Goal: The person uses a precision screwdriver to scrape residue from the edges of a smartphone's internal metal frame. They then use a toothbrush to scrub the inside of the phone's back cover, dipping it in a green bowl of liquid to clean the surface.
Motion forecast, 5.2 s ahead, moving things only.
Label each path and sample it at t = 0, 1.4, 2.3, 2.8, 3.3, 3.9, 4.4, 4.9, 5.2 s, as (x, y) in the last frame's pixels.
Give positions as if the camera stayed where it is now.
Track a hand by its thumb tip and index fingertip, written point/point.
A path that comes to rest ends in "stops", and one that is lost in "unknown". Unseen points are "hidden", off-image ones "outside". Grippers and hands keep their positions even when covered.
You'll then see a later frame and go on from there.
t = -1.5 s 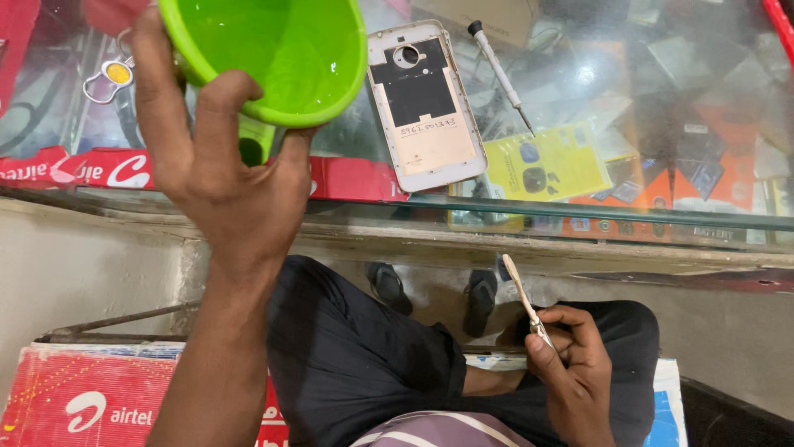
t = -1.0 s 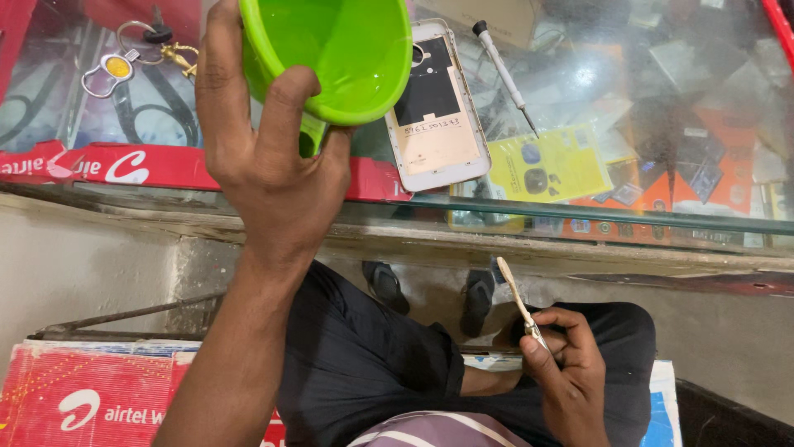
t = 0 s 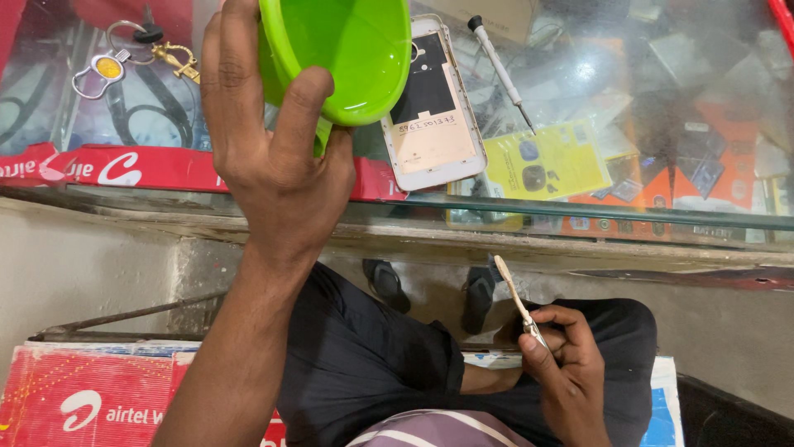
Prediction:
green plastic bowl with handle: (335, 53) (333, 52) hidden hidden (10, 82) (10, 82) (10, 82) (10, 82) hidden
toothbrush with blue bristles: (521, 307) (521, 308) (514, 304) (513, 304) (558, 250) (551, 157) (521, 137) (502, 141) (499, 141)
right hand: (528, 337)/(534, 318) (528, 338)/(534, 319) (521, 337)/(527, 316) (519, 336)/(526, 314) (580, 282)/(582, 259) (572, 186)/(577, 162) (547, 158)/(554, 140) (531, 158)/(535, 138) (527, 152)/(527, 136)

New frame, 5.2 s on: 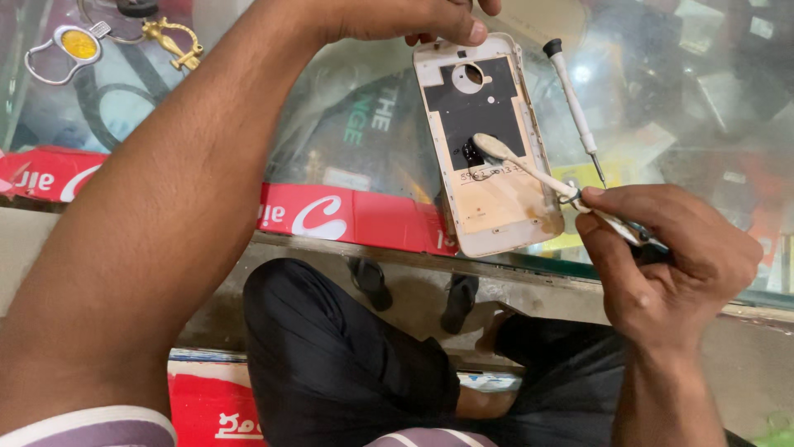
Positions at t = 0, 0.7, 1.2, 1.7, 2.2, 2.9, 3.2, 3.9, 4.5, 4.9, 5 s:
toothbrush with blue bristles: (558, 187) (555, 188) (598, 118) (601, 90) (569, 98) (522, 100) (543, 88) (543, 51) (525, 58) (707, 66) (699, 99)
phone back cover: (486, 144) (486, 143) (493, 140) (493, 140) (503, 150) (503, 157) stops
left hand: (480, 31)/(487, 13) (451, 45)/(484, 26) (449, 52)/(495, 17) (415, 108)/(522, 16) (413, 124)/outside (420, 129)/outside (417, 129)/outside (418, 129)/outside (414, 128)/outside (416, 126)/outside (416, 127)/outside
right hand: (588, 205)/(595, 189) (586, 209)/(596, 191) (628, 145)/(629, 120) (639, 117)/(630, 91) (603, 122)/(599, 99) (573, 116)/(567, 90) (578, 106)/(574, 83) (588, 64)/(572, 44) (570, 83)/(559, 51) (619, 113)/(677, 122) (589, 169)/(653, 176)

